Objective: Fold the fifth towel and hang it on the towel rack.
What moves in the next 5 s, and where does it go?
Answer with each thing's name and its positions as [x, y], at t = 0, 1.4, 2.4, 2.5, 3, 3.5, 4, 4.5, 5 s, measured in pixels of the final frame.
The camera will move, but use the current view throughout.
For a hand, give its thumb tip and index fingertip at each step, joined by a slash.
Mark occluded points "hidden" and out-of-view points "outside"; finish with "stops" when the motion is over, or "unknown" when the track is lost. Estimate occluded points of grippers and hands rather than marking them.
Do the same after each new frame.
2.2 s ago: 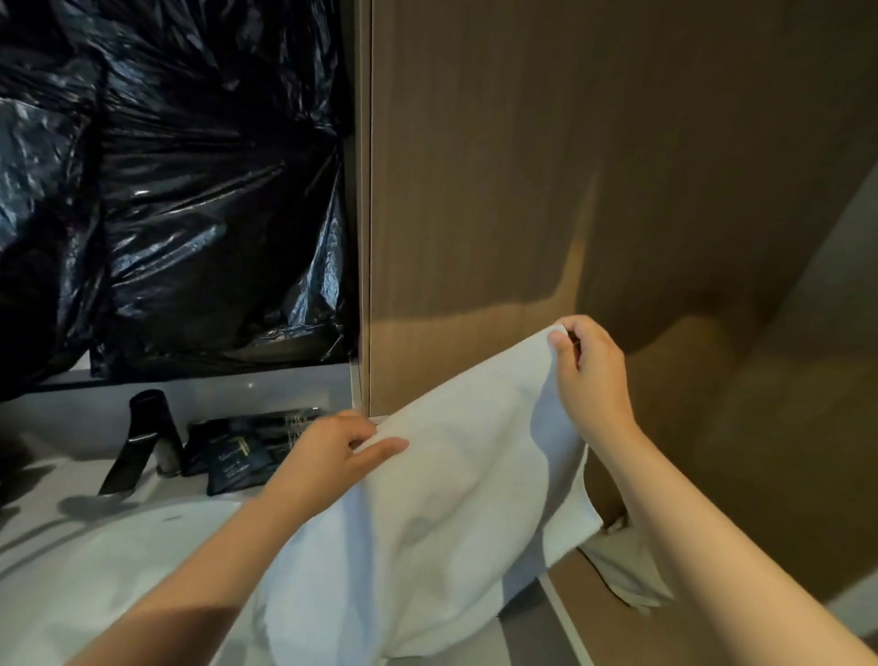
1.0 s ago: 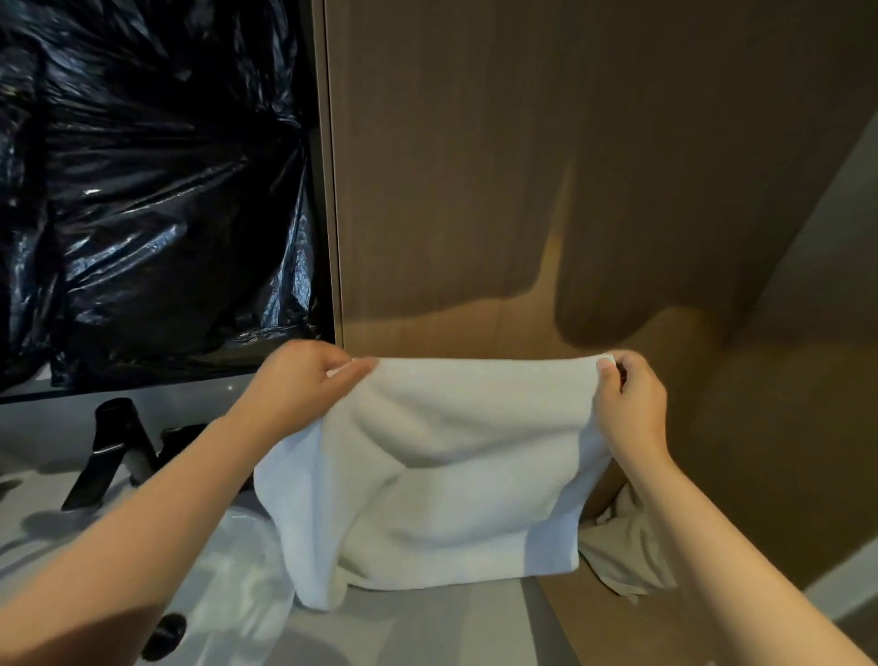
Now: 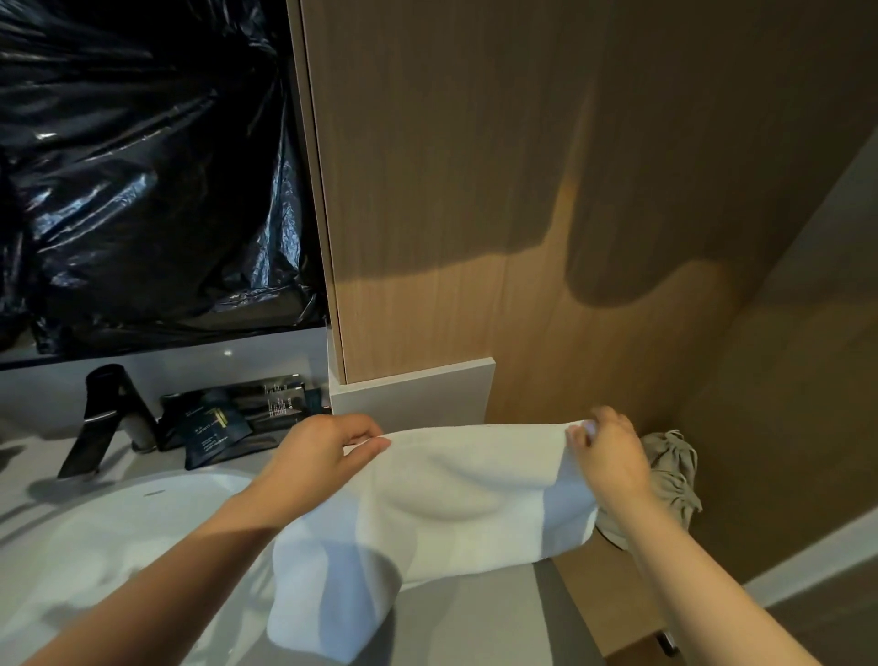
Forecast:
white towel: [432, 508] [398, 498] [432, 484] [441, 474] [457, 426] [415, 539] [385, 574] [380, 576] [388, 566]
left hand: [386, 438]/[382, 447] [332, 448]/[312, 439] [319, 403]/[308, 420] [316, 387]/[303, 410] [315, 256]/[315, 280] [347, 457]/[340, 461] [337, 515]/[336, 486] [346, 512]/[349, 489] [353, 507]/[357, 494]
right hand: [578, 424]/[592, 414] [478, 409]/[475, 418] [499, 400]/[517, 417] [502, 382]/[524, 401] [545, 277]/[568, 313] [500, 451]/[519, 470] [374, 491]/[365, 466] [362, 502]/[365, 492] [379, 474]/[377, 485]

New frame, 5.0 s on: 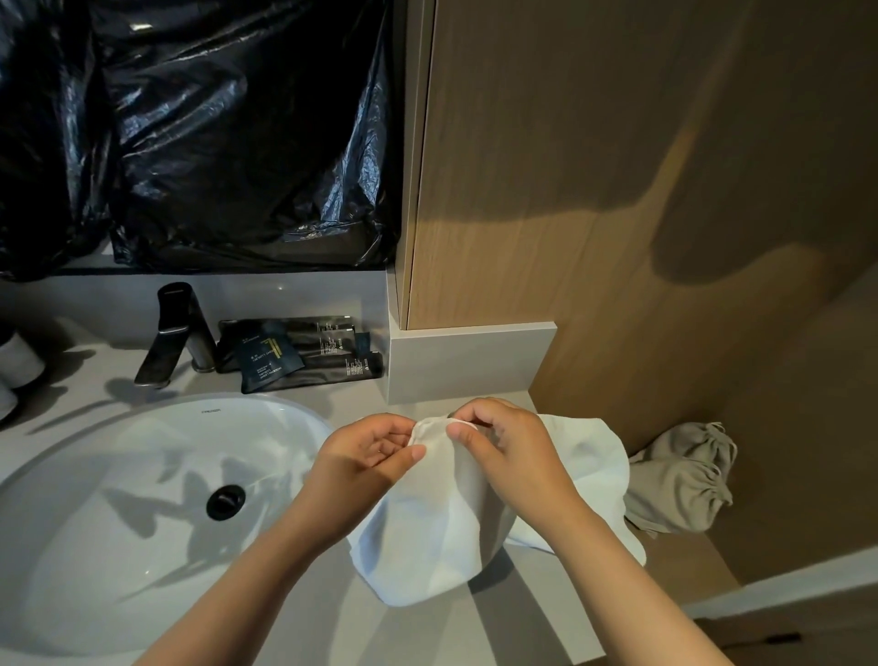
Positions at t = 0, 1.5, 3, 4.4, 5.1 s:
white towel: [453, 508] [481, 487] [509, 435] [530, 410] [528, 402]
left hand: [421, 448]/[425, 436] [430, 471]/[406, 481] [404, 404]/[389, 434] [414, 371]/[407, 345] [358, 318]/[353, 300]
right hand: [448, 420]/[447, 430] [481, 360]/[477, 371] [630, 278]/[627, 284] [687, 287]/[678, 295] [695, 280]/[683, 287]

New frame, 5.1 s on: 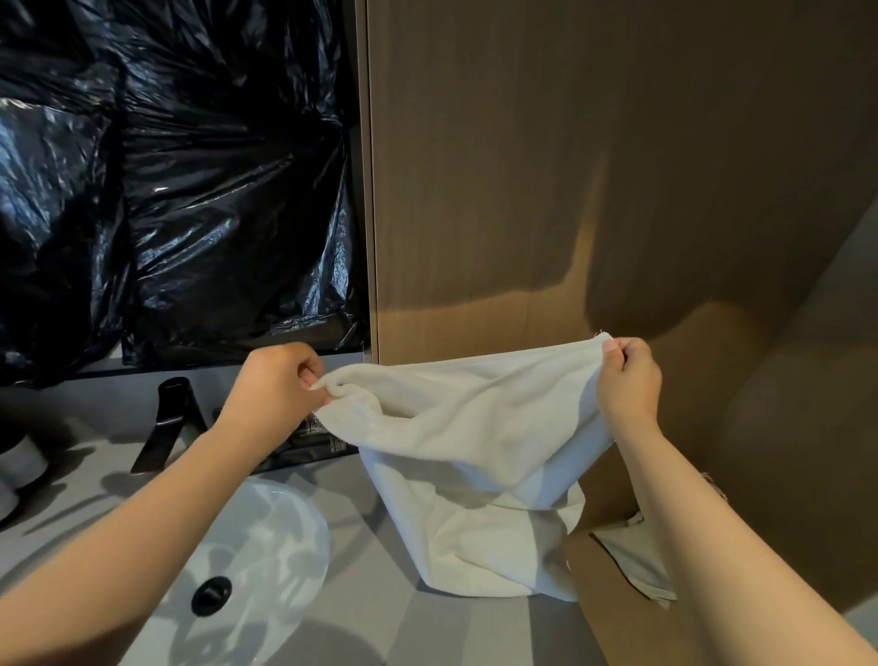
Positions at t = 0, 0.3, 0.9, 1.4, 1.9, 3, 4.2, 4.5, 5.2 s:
white towel: [480, 460] [484, 465] [480, 468] [503, 394] [498, 344] [467, 396] [512, 410] [493, 440] [459, 474]
left hand: [327, 396]/[322, 382] [323, 425]/[327, 416] [336, 392]/[318, 400] [331, 252]/[304, 258] [309, 131]/[313, 131] [307, 189]/[306, 192] [410, 180]/[402, 199] [456, 223]/[451, 240] [455, 309]/[472, 299]
right hand: [613, 342]/[606, 348] [624, 344]/[617, 348] [643, 347]/[633, 353] [697, 221]/[676, 230] [754, 144]/[741, 149] [666, 226]/[659, 230] [652, 199]/[639, 185] [575, 222]/[562, 217] [484, 306]/[497, 293]

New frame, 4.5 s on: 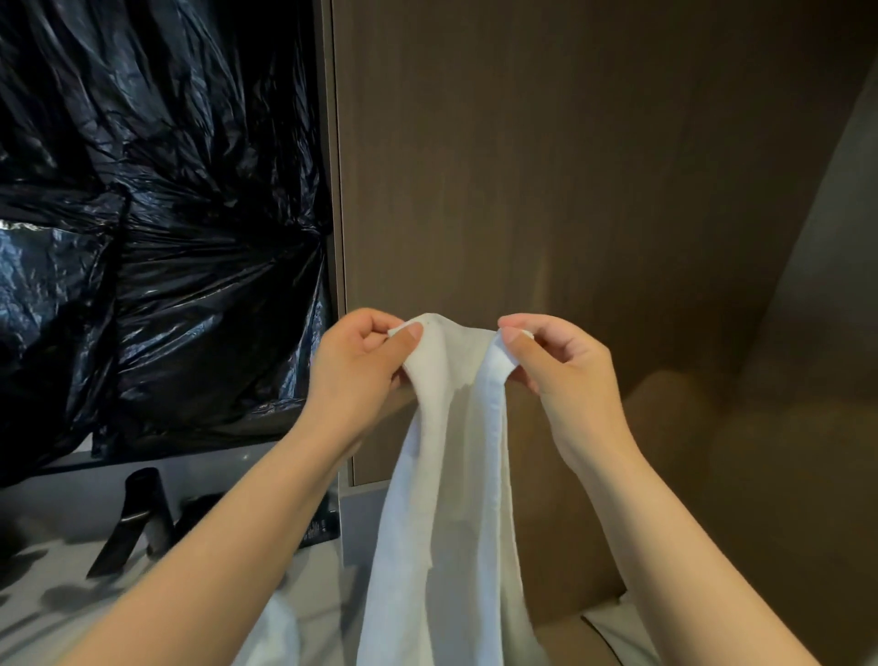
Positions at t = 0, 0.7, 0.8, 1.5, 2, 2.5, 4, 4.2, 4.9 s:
white towel: [450, 522] [418, 558] [416, 555] [401, 553] [400, 546] [387, 492] [414, 515] [411, 518] outside
left hand: [412, 326]/[409, 339] [412, 401]/[427, 391] [410, 399]/[425, 390] [405, 395]/[425, 381] [422, 408]/[430, 378] [361, 327]/[368, 302] [375, 490]/[377, 486] [364, 488]/[360, 489] [365, 617]/[352, 623]
right hand: [510, 325]/[498, 320] [438, 397]/[448, 386] [433, 400]/[450, 398] [428, 383]/[437, 392] [428, 379]/[437, 391] [487, 383]/[529, 396] [421, 326]/[437, 340] [448, 320]/[461, 338] [503, 533]/[513, 572]

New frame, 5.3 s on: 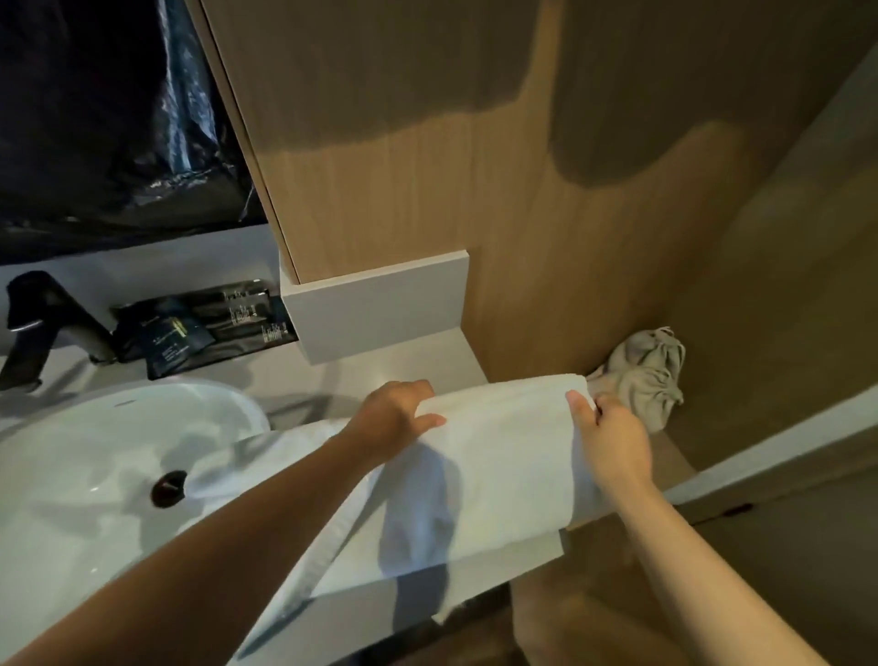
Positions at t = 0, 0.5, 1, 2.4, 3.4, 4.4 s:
white towel: [439, 488] [378, 490] [369, 489] [347, 491] [351, 469] [333, 463]
left hand: [442, 418]/[428, 402] [335, 415]/[322, 402] [239, 425]/[230, 432] [204, 500]/[216, 492] [229, 453]/[229, 453] [215, 476]/[228, 479]
right hand: [575, 387]/[581, 419] [518, 396]/[539, 384] [385, 444]/[368, 414] [306, 454]/[303, 450] [327, 482]/[298, 461] [284, 399]/[302, 407]

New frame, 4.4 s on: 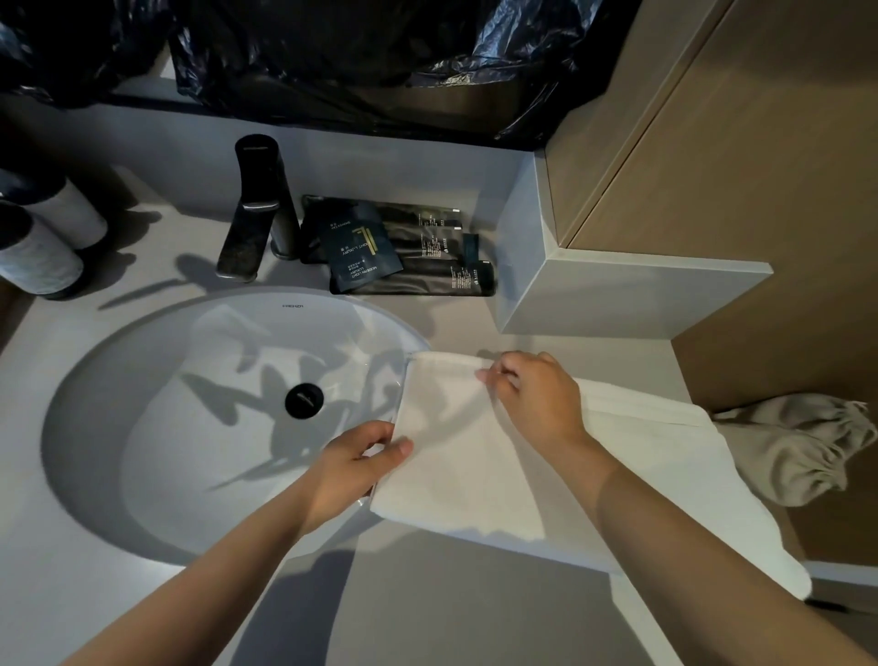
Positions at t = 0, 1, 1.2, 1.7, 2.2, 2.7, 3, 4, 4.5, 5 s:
white towel: [535, 467] [555, 462] [558, 461] [562, 464] [561, 461] [563, 463] [564, 463] [584, 461] [694, 472] [778, 474]
left hand: [408, 437]/[412, 441] [414, 424]/[395, 459] [414, 421]/[382, 461] [430, 444]/[421, 479] [420, 455]/[359, 481] [433, 365]/[411, 380] [425, 363]/[412, 377] [454, 401]/[441, 405] [586, 346]/[587, 363] [728, 340]/[746, 352]
right hand: [482, 369]/[495, 382] [530, 363]/[539, 381] [534, 378]/[543, 379] [531, 385]/[548, 394] [533, 362]/[542, 373] [530, 385]/[534, 362] [545, 430]/[550, 381] [535, 536]/[538, 466] [604, 532]/[641, 457] [802, 526]/[815, 486]

